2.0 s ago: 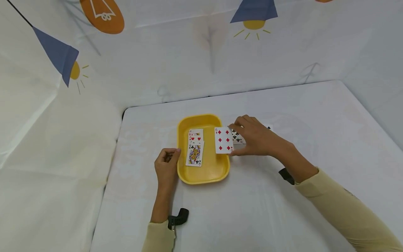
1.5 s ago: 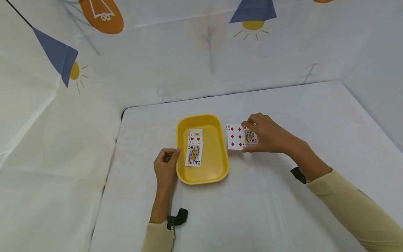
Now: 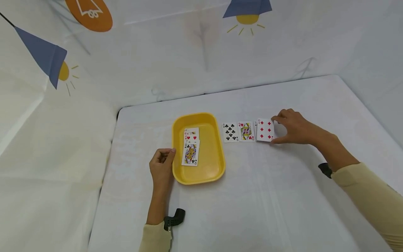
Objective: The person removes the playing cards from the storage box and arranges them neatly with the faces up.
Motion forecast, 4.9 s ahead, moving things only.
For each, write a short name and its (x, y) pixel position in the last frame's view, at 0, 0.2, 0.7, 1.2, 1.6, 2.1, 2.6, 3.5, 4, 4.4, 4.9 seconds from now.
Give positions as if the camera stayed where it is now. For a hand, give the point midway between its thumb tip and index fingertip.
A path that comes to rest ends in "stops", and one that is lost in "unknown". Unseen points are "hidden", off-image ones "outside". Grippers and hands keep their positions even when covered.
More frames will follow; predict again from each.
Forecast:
six of diamonds playing card: hidden (269, 130) (276, 129) (280, 130) (278, 130) stops

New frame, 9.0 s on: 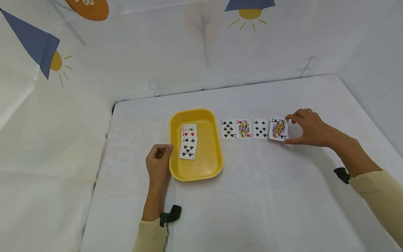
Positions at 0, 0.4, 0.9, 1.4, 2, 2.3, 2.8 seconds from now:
queen of clubs playing card: (278, 130) (284, 128) (290, 127) (294, 128) stops
right hand: (289, 133) (294, 131) (300, 131) (305, 131) (304, 133) (305, 132) (296, 133)

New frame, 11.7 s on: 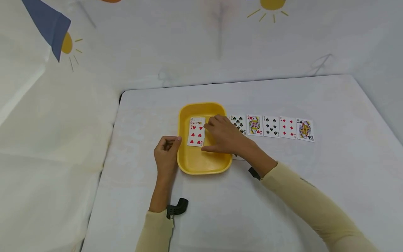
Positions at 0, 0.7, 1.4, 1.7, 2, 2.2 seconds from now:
six of hearts playing card: (196, 135) (196, 135) (197, 136) (198, 136) (202, 137) (206, 138)

